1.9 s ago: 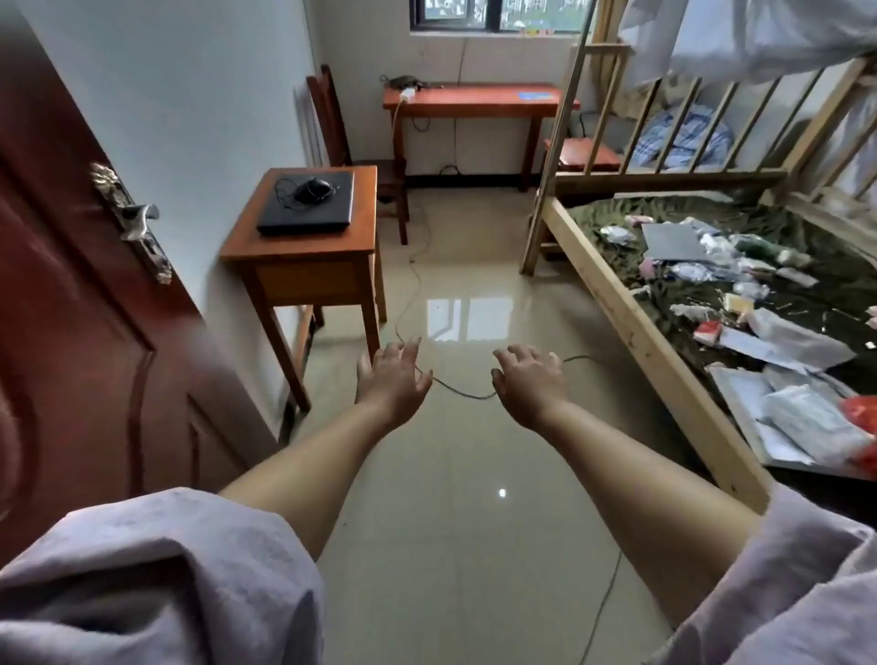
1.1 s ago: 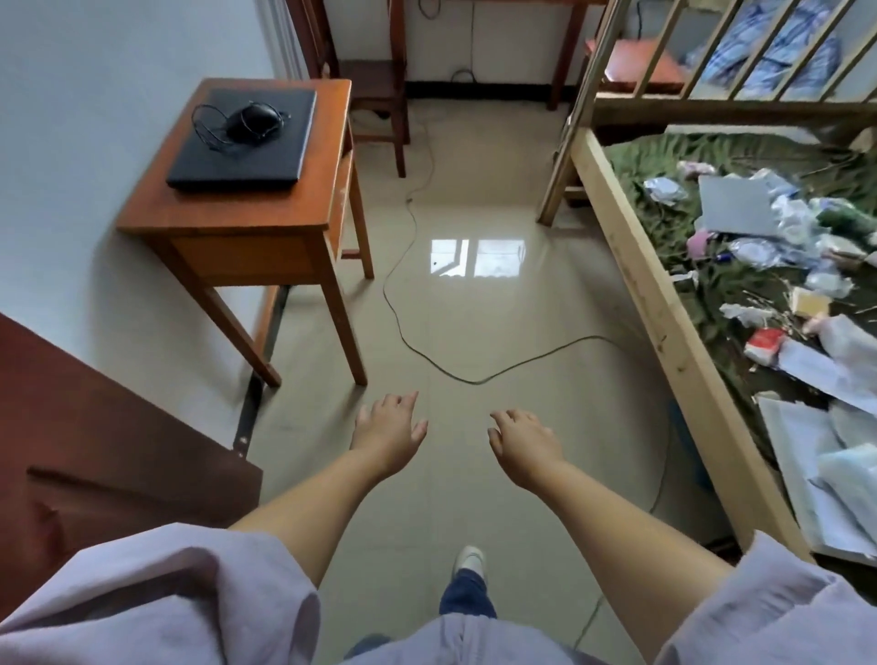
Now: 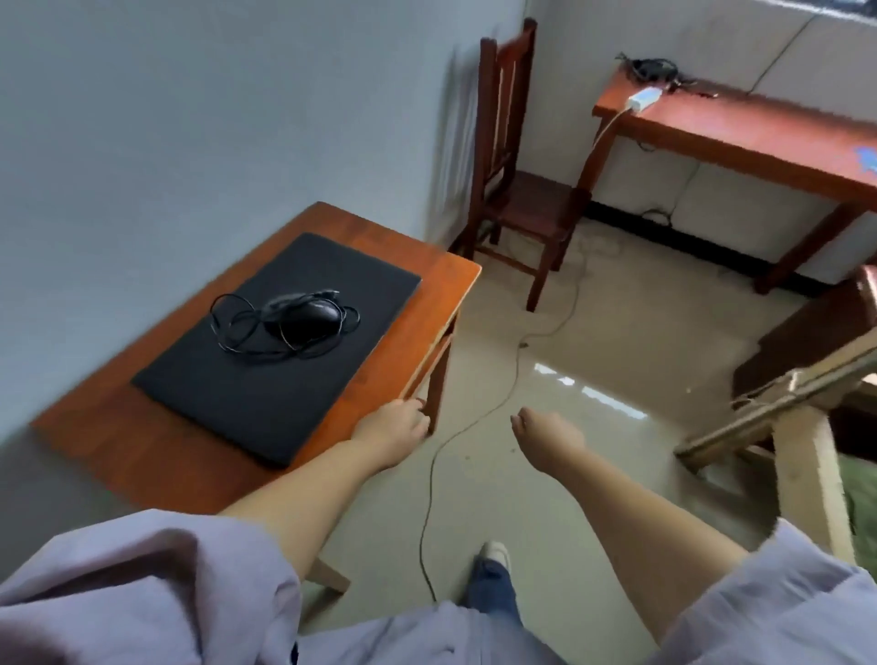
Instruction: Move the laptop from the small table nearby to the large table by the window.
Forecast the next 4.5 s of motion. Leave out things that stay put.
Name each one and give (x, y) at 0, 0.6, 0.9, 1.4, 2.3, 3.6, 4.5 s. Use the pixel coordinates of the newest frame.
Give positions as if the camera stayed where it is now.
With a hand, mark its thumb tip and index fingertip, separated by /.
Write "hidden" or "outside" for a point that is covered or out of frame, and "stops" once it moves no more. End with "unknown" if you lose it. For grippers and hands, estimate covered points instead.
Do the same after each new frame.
black laptop: (281, 346) (281, 346) (307, 338) (313, 347) (573, 276) (781, 169) (786, 135)
black wired mouse: (303, 319) (303, 319) (303, 319) (306, 326) (584, 264) (792, 163) (794, 128)
left hand: (427, 413)/(422, 407) (240, 387)/(245, 399) (193, 395)/(166, 409) (160, 405)/(183, 447) (482, 220)/(475, 251) (729, 122)/(710, 142) (739, 103)/(725, 119)
right hand: (523, 419)/(527, 435) (395, 271)/(394, 277) (357, 255)/(360, 251) (349, 249)/(372, 270) (675, 258)/(661, 288) (876, 169)/(856, 193) (854, 134)/(847, 148)

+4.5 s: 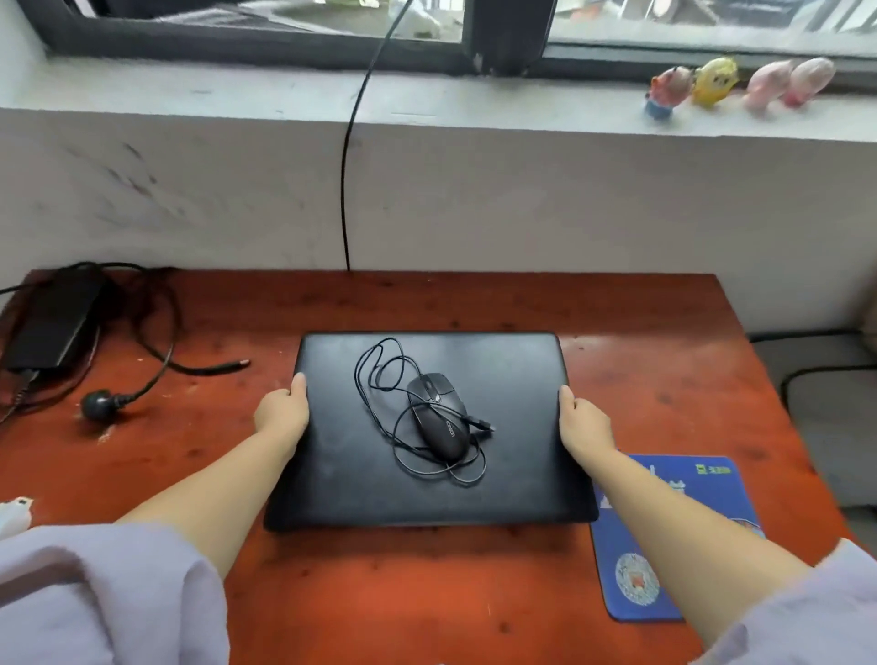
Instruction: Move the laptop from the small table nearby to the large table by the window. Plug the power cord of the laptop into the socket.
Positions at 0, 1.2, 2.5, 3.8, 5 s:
black laptop: (432, 429) (430, 404) (403, 390) (374, 384) (301, 482)
black wired mouse: (438, 417) (434, 394) hidden hidden hidden
black power adapter with cord: (58, 322) (58, 322) (50, 317) (32, 312) (18, 322)
left hand: (296, 375)/(294, 406) (293, 401)/(295, 388) (260, 346)/(268, 338) (278, 320)/(291, 319) (210, 383)/(226, 359)
right hand: (564, 388)/(562, 423) (549, 363)/(560, 359) (300, 315)/(327, 324) (310, 283)/(326, 305) (258, 329)/(257, 313)

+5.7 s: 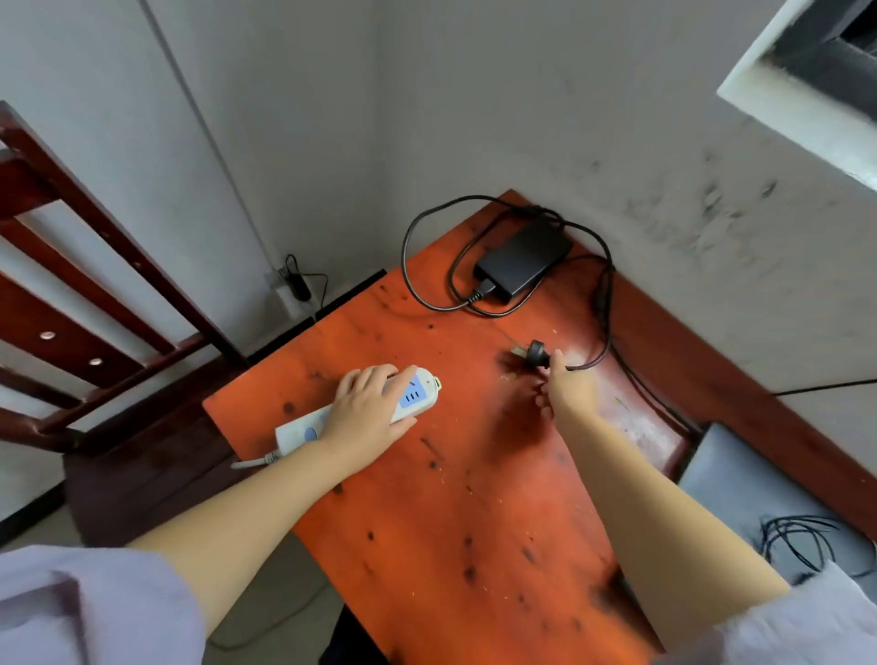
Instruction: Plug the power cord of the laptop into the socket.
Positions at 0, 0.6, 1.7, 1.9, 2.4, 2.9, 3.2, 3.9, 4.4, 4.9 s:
black power adapter with cord: (523, 256) (512, 256) (506, 271) (506, 271) (507, 271) (507, 273) (509, 271) (513, 268) stops
left hand: (410, 422)/(409, 373) (422, 407)/(409, 352) (386, 419)/(365, 372) stops
right hand: (555, 352)/(539, 379) (491, 346)/(470, 341) (422, 370)/(414, 366) (423, 371)/(418, 366) (423, 368)/(415, 366) (410, 373)/(407, 370) (407, 370)/(407, 365) (414, 375)/(412, 365) (414, 369)/(413, 362) (411, 376)/(409, 370)

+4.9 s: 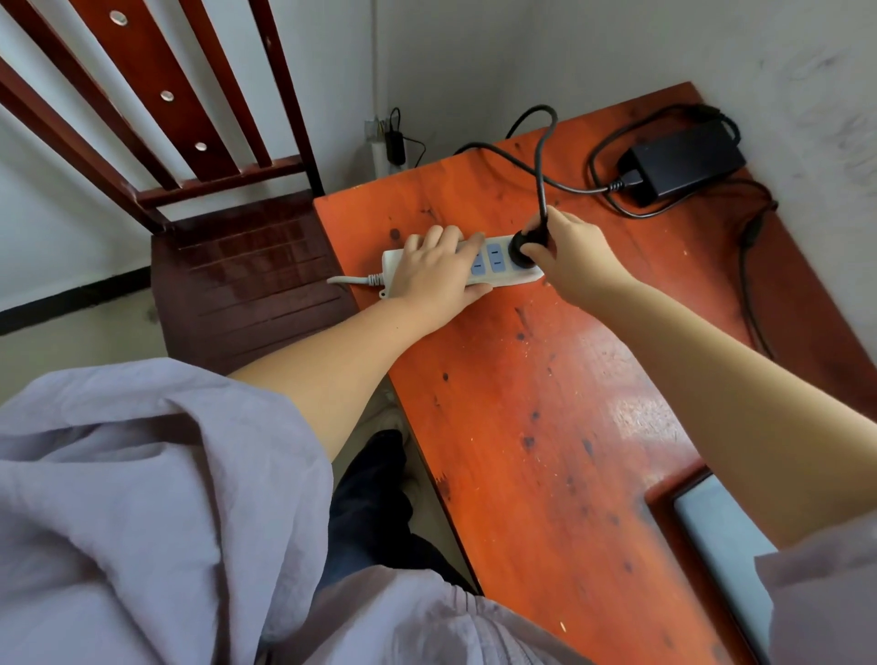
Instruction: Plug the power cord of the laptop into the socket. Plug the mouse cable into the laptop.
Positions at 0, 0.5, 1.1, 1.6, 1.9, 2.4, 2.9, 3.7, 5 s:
black laptop: (729, 551) (729, 551) (729, 551) (729, 551) (729, 551) (729, 551) (729, 551) (729, 551) (801, 573)
black wired mouse: hidden hidden outside outside (875, 613) outside outside outside outside
left hand: (487, 279)/(477, 228) (487, 280)/(479, 225) (647, 387)/(667, 355) (787, 523)/(822, 496) (858, 550)/outside outside outside outside outside
right hand: (532, 241)/(530, 235) (534, 253)/(541, 224) (720, 448)/(723, 426) outside (849, 615)/outside outside outside outside outside

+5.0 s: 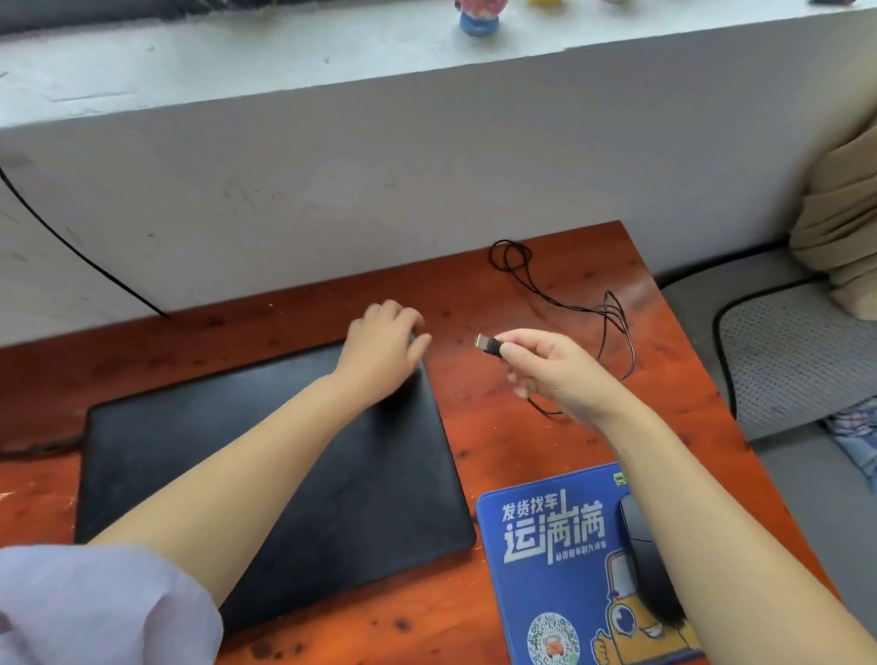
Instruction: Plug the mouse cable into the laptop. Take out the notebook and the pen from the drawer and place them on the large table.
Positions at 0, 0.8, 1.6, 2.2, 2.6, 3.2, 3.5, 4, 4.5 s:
black laptop: (267, 480) (284, 477) (284, 486) (288, 493) (292, 497) (290, 496) (290, 483) (291, 481) (270, 484)
black wired mouse: (652, 559) (649, 556) (652, 574) (654, 589) (654, 590) (655, 601) (656, 578) (656, 550) (656, 550)
left hand: (429, 334)/(418, 327) (421, 323)/(400, 339) (394, 292)/(378, 317) (397, 293)/(378, 315) (403, 297)/(384, 318) (399, 294)/(381, 318) (412, 308)/(394, 329) (418, 325)/(405, 329) (377, 403)/(375, 367)
right hand: (496, 350)/(484, 349) (493, 349)/(478, 343) (428, 332)/(437, 356) (422, 335)/(442, 361) (427, 339)/(444, 362) (425, 361)/(425, 352) (447, 363)/(440, 331) (427, 442)/(443, 438) (460, 474)/(469, 450)

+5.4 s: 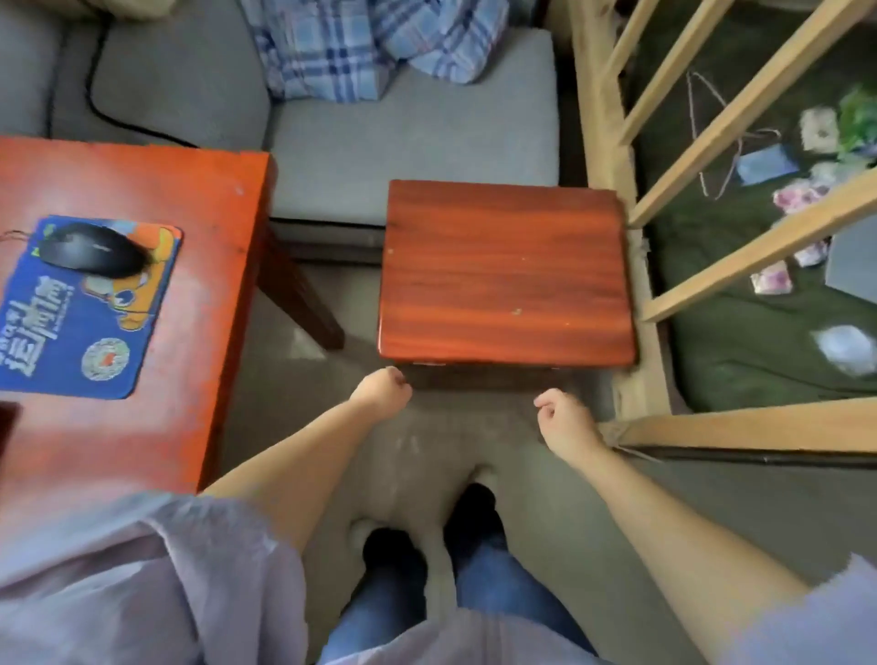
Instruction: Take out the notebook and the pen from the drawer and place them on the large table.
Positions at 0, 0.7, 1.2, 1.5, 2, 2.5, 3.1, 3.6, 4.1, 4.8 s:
wooden drawer with red front: (493, 373) (502, 372) (502, 370) (501, 395) (497, 414) (498, 408) (501, 399) (501, 399) (501, 399) (498, 413)
gray ring-bound notebook: hidden hidden hidden (492, 385) (492, 385) (492, 385) (496, 405) (498, 468) (485, 466) (474, 464)
black pen: hidden hidden hidden hidden hidden hidden hidden (510, 410) (513, 422) (563, 479)
left hand: (399, 385)/(401, 385) (401, 383)/(398, 366) (397, 387)/(393, 365) (401, 434)/(390, 410) (410, 448)/(403, 447) (413, 422)/(403, 413) (458, 384)/(455, 394) (469, 459)/(467, 458) (455, 457)/(457, 458) (460, 461)/(445, 459)
right hand: (547, 410)/(535, 405) (588, 384)/(591, 363) (597, 391)/(603, 373) (586, 430)/(598, 412) (575, 442)/(578, 444) (553, 435)/(545, 444) (550, 392)/(553, 401) (523, 401)/(513, 401) (515, 423)/(515, 419) (556, 480)/(552, 466)

